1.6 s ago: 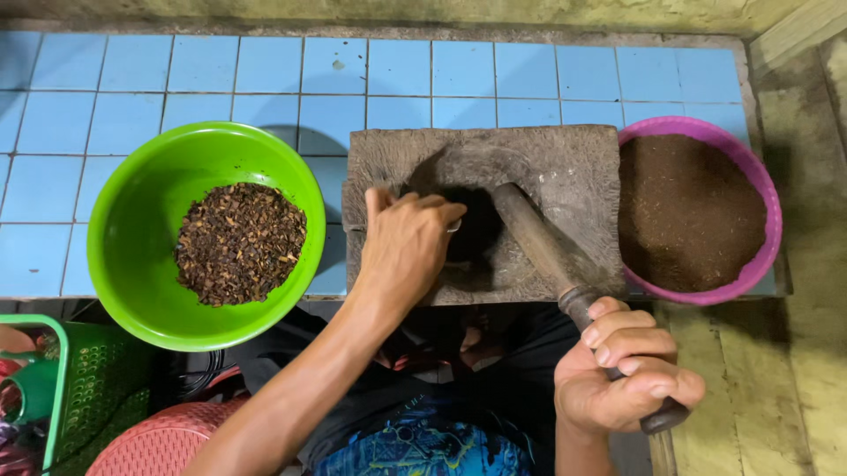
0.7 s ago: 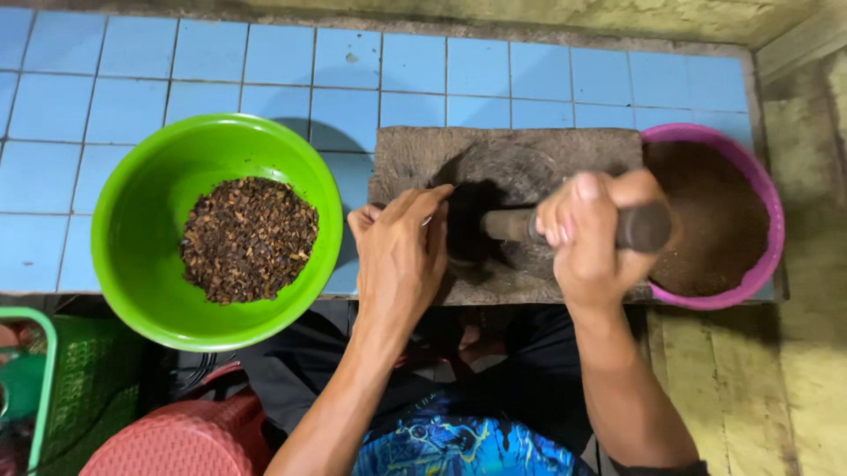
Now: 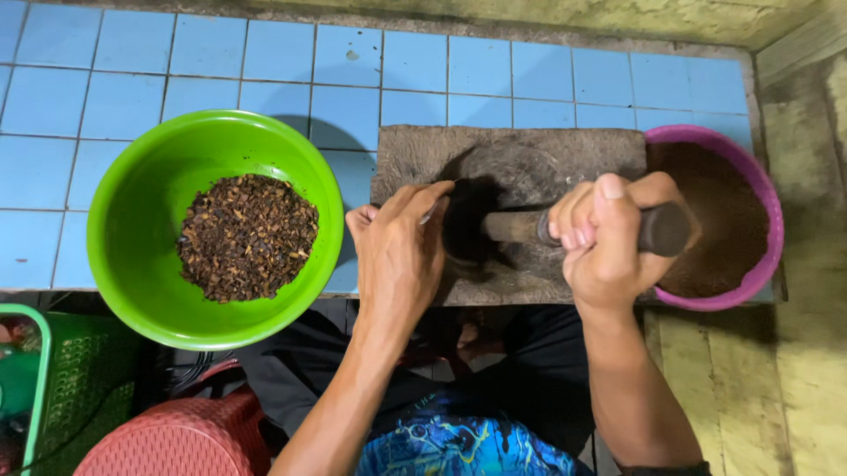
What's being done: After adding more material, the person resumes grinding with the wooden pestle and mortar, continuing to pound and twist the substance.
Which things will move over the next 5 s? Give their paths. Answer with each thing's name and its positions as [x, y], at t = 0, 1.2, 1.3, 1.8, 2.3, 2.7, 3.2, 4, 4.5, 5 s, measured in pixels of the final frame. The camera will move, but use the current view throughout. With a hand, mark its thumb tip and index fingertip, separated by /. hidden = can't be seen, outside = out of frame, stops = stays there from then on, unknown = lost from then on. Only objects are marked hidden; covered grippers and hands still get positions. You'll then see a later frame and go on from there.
wooden pestle: [549, 227] [651, 322] [649, 319] [650, 321] [647, 318] [650, 320] [635, 291] [576, 250] [549, 239] [671, 331]
metal spoon: [427, 217] [500, 221] [491, 229] [488, 200] [492, 235] [473, 228] [465, 217] [449, 210] [456, 208] [466, 239]
left hand: [434, 211]/[457, 189] [488, 216]/[503, 216] [472, 230]/[505, 217] [486, 189]/[503, 181] [475, 225]/[502, 226] [458, 226]/[492, 210] [447, 220]/[476, 200] [442, 209]/[467, 182] [440, 215]/[470, 184] [482, 233]/[497, 227]
right hand: [613, 182]/[610, 222] [823, 444]/[768, 428] [811, 439]/[749, 427] [805, 433]/[760, 424] [796, 429]/[755, 425] [807, 440]/[754, 427] [777, 326]/[755, 347] [661, 235]/[643, 270] [616, 213]/[608, 250] [837, 452]/[799, 448]

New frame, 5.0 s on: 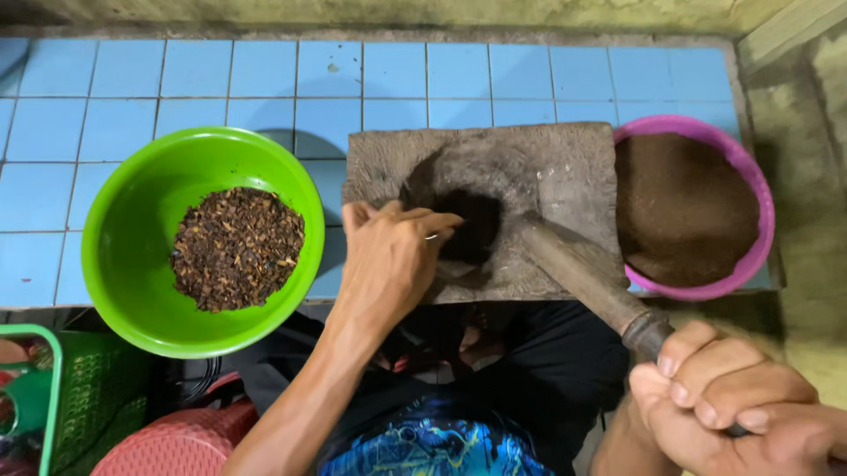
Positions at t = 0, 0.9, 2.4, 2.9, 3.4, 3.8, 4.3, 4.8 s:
wooden pestle: [629, 315] [619, 311] [529, 241] [510, 235] [628, 302] stops
metal spoon: [434, 237] [455, 229] [404, 223] [406, 222] [459, 221] [467, 233] [444, 217] [457, 202]
left hand: [449, 230]/[464, 223] [441, 226]/[466, 222] [403, 220]/[426, 194] [411, 214]/[427, 196] [437, 214]/[471, 205] [446, 227]/[478, 220] [420, 213]/[454, 204] [450, 196]/[477, 190]
right hand: [787, 426]/[753, 425] [760, 413]/[726, 414] [623, 220]/[595, 263] [584, 213]/[574, 248] [813, 390]/[760, 390] [812, 399]/[740, 398] [815, 403]/[740, 399] [806, 404]/[729, 401]

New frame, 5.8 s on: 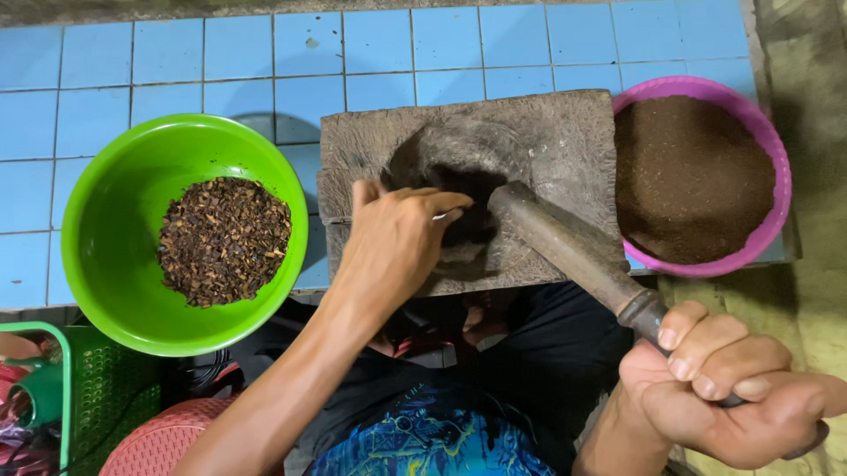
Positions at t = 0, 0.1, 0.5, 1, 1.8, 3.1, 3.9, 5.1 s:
wooden pestle: [625, 296] [624, 295] [624, 294] [625, 296] [624, 296] [626, 298] [625, 297] [494, 216]
metal spoon: [441, 216] [445, 201] [434, 227] [425, 207] [439, 172] [429, 196] [429, 223] [395, 212]
left hand: [455, 208]/[467, 208] [455, 197]/[466, 191] [417, 229]/[452, 217] [436, 201]/[446, 192] [420, 182]/[425, 205] [440, 193]/[455, 192] [424, 214]/[448, 209] [378, 216]/[416, 186]
right hand: [814, 404]/[729, 399] [808, 396]/[741, 396] [819, 410]/[733, 396] [786, 386]/[747, 397] [793, 392]/[739, 400] [814, 408]/[743, 400] [792, 391]/[745, 400] [587, 215]/[569, 251]

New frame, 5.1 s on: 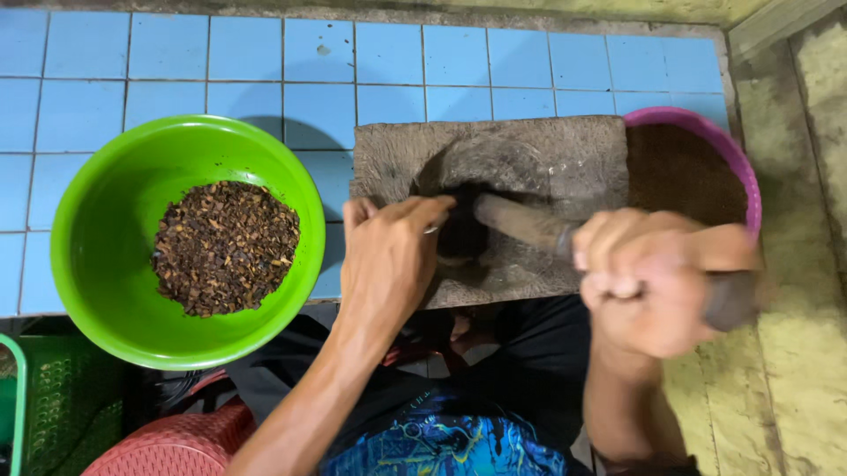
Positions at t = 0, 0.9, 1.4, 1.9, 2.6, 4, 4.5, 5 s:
wooden pestle: [566, 239] [602, 246] [565, 264] [649, 318] [649, 322] [649, 326] [644, 325] [637, 322]
metal spoon: [431, 229] [417, 217] [428, 234] [456, 250] [443, 244] [479, 223] [478, 253] [470, 222]
left hand: [414, 232]/[454, 204] [421, 211]/[440, 191] [438, 217]/[452, 207] [475, 243]/[484, 241] [433, 249]/[465, 232] [458, 223]/[498, 213] [473, 258]/[494, 239] [489, 221]/[501, 217]
right hand: [662, 242]/[642, 273] [792, 258]/[733, 291] [664, 267]/[662, 285] [797, 437]/[773, 427] [817, 441]/[769, 430] [824, 450]/[751, 436] [801, 441]/[744, 428] [795, 442]/[732, 425]

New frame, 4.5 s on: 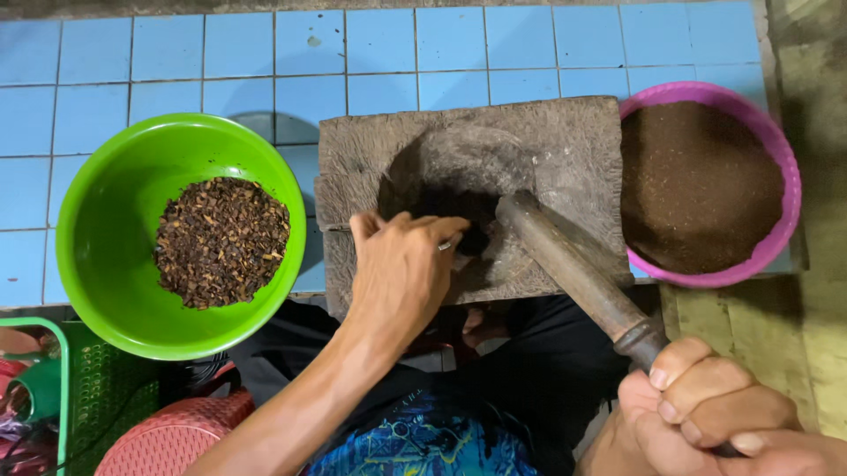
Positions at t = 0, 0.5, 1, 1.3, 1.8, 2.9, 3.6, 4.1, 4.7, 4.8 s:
wooden pestle: [625, 323] [615, 320] [618, 322] [616, 321] [576, 290] [420, 204] [464, 210] [519, 223] [492, 230] [525, 224]
metal spoon: [447, 243] [440, 210] [435, 209] [441, 201] [410, 204] [382, 200] [382, 205] stops
left hand: [442, 249]/[465, 228] [458, 210]/[473, 205] [417, 212]/[443, 209] [422, 198]/[450, 190] [392, 216]/[422, 184] [371, 206]/[392, 170] [375, 206]/[393, 170] [371, 218]/[391, 172] [370, 228]/[392, 178] [370, 228]/[393, 177]
right hand: [792, 463]/[729, 443] [780, 465]/[714, 440] [767, 440]/[715, 444] [784, 467]/[719, 439] [722, 355]/[719, 371] [549, 239]/[516, 142] [571, 258]/[512, 232] [580, 232]/[602, 272] [573, 188]/[560, 255] [567, 248]/[607, 273]

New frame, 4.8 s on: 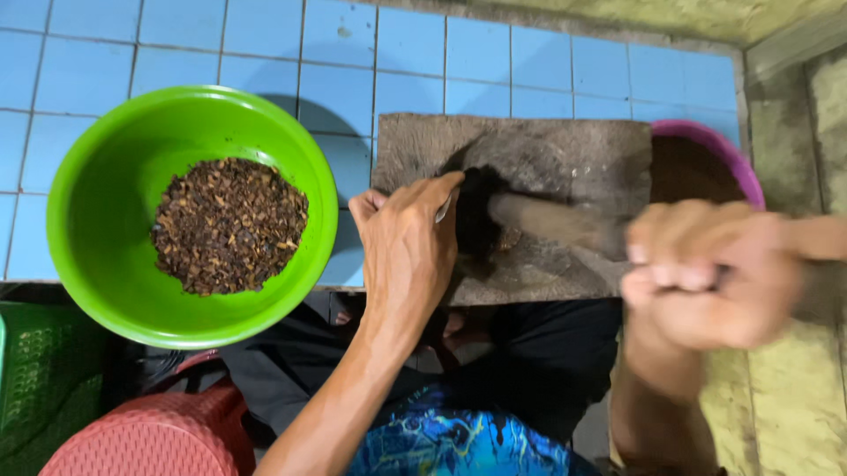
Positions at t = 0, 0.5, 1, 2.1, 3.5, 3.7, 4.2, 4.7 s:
wooden pestle: [609, 233] [565, 226] [630, 270] [657, 296] [664, 309] stops
metal spoon: [446, 206] [447, 204] [488, 214] [465, 153] stops
left hand: [434, 224]/[464, 177] [441, 217]/[465, 177] [473, 222]/[482, 241] [555, 168]/[526, 197] [553, 192]/[515, 190] [550, 189]/[517, 200] [552, 193]/[514, 199] [551, 189]/[521, 193]
right hand: [645, 258]/[697, 282] [649, 187]/[645, 220] [750, 282]/[700, 311] [830, 356]/[762, 380] [823, 383]/[772, 384] stops

